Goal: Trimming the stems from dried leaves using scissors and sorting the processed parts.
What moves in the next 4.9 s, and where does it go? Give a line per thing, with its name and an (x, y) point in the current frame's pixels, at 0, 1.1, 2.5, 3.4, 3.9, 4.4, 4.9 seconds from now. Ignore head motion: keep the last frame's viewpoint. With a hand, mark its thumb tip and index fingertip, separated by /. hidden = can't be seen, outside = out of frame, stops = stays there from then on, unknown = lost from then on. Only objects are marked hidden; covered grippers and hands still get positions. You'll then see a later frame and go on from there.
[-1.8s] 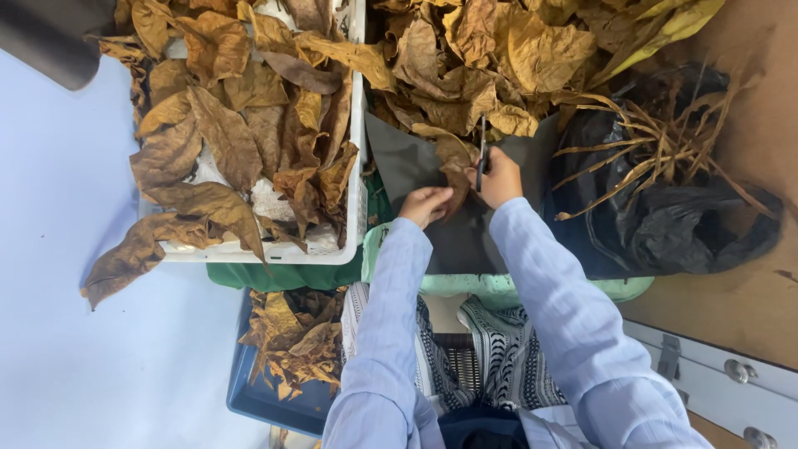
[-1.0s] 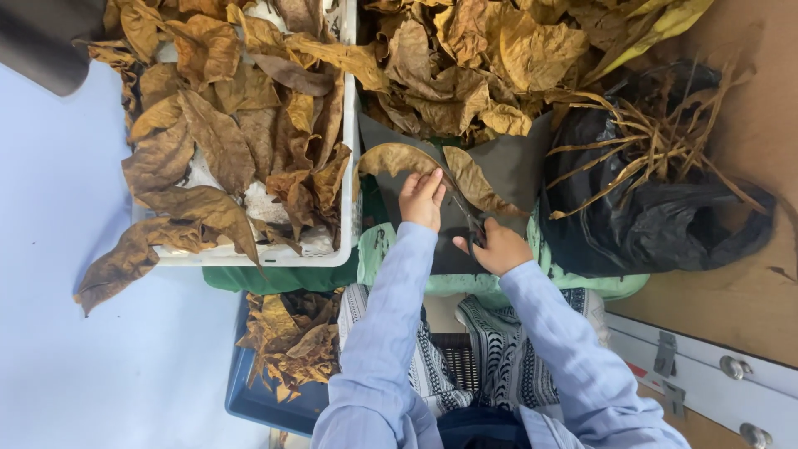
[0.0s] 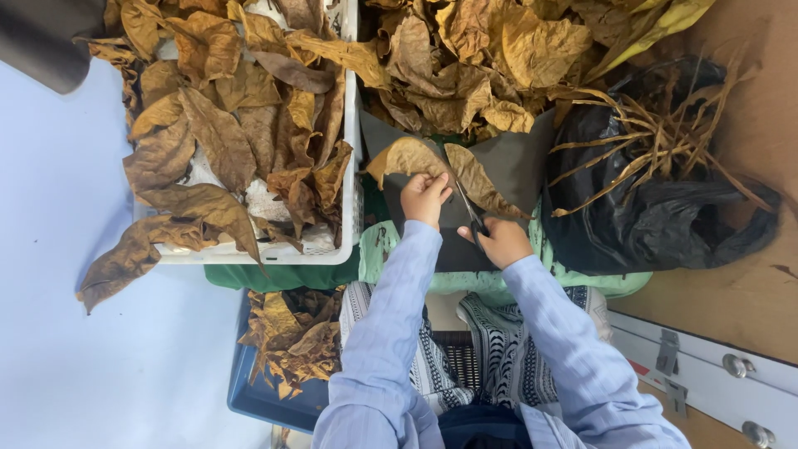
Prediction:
curved brown leaf half: (407, 157) (416, 168) (416, 171) (419, 173) stops
left hand: (447, 175)/(440, 175) (448, 192)/(445, 195) (445, 183)/(438, 198) (445, 186)/(441, 208) (445, 187)/(440, 207) (447, 191)/(441, 207) (448, 184)/(439, 200)
right hand: (462, 232)/(484, 240) (458, 232)/(478, 250) (456, 230)/(472, 249) (457, 228)/(470, 247) stops

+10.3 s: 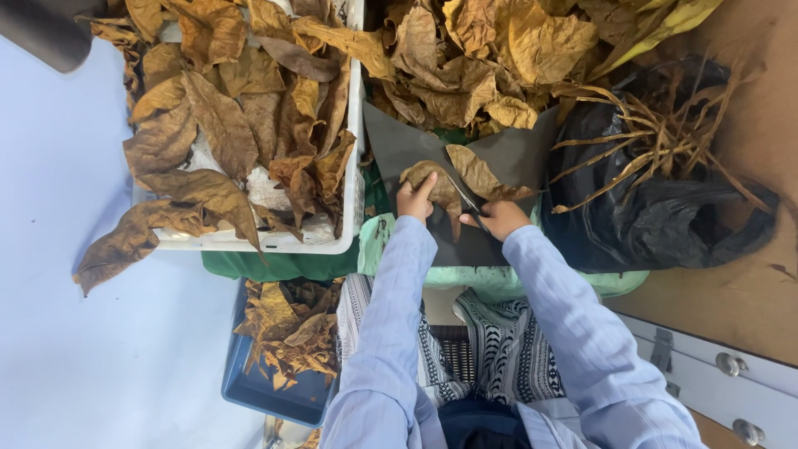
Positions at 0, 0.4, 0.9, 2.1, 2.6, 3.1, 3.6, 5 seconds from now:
curved brown leaf half: (438, 185) (440, 185) (440, 186) (440, 197) (441, 194) (444, 201) stops
right hand: (464, 219)/(482, 228) (459, 220)/(483, 231) (458, 216)/(478, 230) (462, 203)/(476, 224) (465, 211)/(478, 234) (468, 211)/(482, 234) (460, 208)/(473, 230) (458, 219)/(485, 227)

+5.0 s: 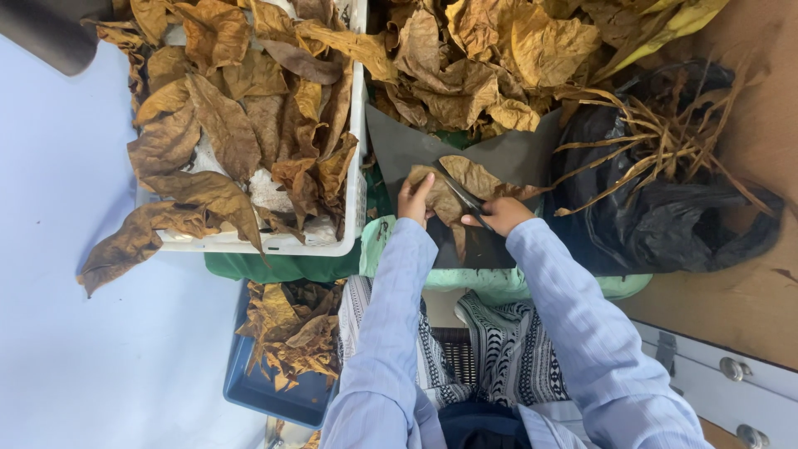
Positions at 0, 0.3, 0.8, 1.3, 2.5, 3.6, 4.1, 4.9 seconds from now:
curved brown leaf half: (445, 203) (446, 203) (447, 204) (450, 207) (448, 209) (444, 218) (443, 223) (441, 223)
left hand: (436, 171)/(426, 171) (441, 175)/(433, 178) (443, 178)/(435, 180) (445, 180)/(436, 182) (443, 178)/(435, 177) (446, 180)/(441, 180) (441, 184)/(437, 184) (441, 177)/(437, 176)
right hand: (460, 221)/(488, 229) (461, 222)/(486, 232) (461, 221)/(485, 227) (464, 221)/(493, 228) (459, 221)/(491, 228) (452, 216)/(480, 227) (450, 215)/(474, 221) (452, 214)/(475, 222)

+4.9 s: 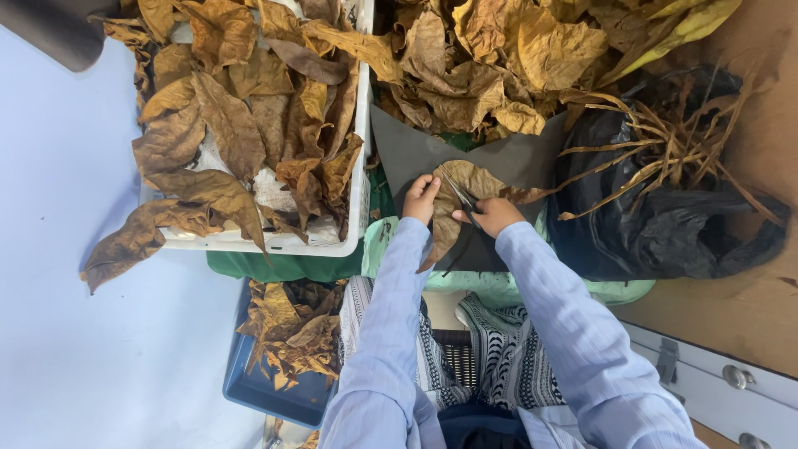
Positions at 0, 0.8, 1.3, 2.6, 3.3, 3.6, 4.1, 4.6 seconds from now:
black-handled scissors: (466, 203) (466, 203) (469, 205) (500, 204) (513, 212) stops
narrow tan leaf half: (484, 183) (484, 183) (484, 183) (484, 183) (484, 183) (484, 183) (507, 178) (495, 136)
curved brown leaf half: (443, 224) (440, 229) (441, 229) (438, 220) (440, 219) (443, 219) (458, 226) (474, 177)
thin leaf stem: hidden hidden hidden hidden (668, 57) (709, 85) (704, 79) (704, 79)
left hand: (444, 179)/(440, 178) (444, 183)/(442, 181) (445, 186)/(442, 184) (439, 178)/(437, 180) (436, 176)/(436, 187) (437, 177)/(436, 183) (453, 183)/(450, 185) (475, 152)/(460, 136)
right hand: (455, 215)/(478, 225) (451, 212)/(476, 227) (454, 214)/(478, 225) (488, 219)/(504, 204) (684, 82)/(692, 81) (720, 111)/(749, 102) (639, 194)/(679, 153) (549, 222)/(556, 199)

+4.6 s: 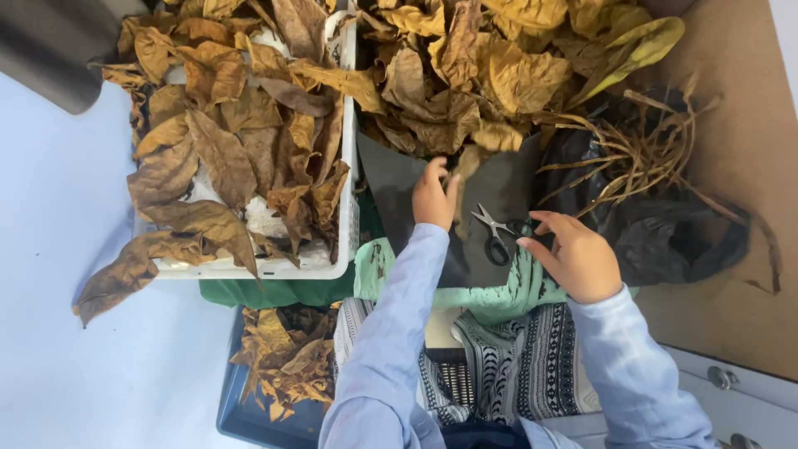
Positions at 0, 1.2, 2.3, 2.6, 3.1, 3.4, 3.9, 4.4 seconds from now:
narrow tan leaf half: (470, 162) (333, 296) hidden hidden (303, 393) stops
curved brown leaf half: (456, 200) (288, 286) (262, 378) stops
whole pale brown dried leaf: (407, 84) (407, 84) (418, 81) (414, 56) (476, 203) (462, 222) (411, 201) (415, 206)
left hand: (457, 175)/(442, 161) (279, 295)/(275, 305) (408, 101)/(414, 73) (349, 72)/(350, 60) (458, 265)/(442, 243) (457, 261)/(423, 238) (439, 213)/(421, 220) (445, 203)/(422, 212)
right hand: (529, 240)/(534, 218) (526, 251)/(533, 240) (506, 287)/(513, 277) (508, 284)/(512, 275) (498, 200)/(505, 193) (472, 208)/(479, 203) (505, 247)/(519, 224) (506, 256)/(528, 243)

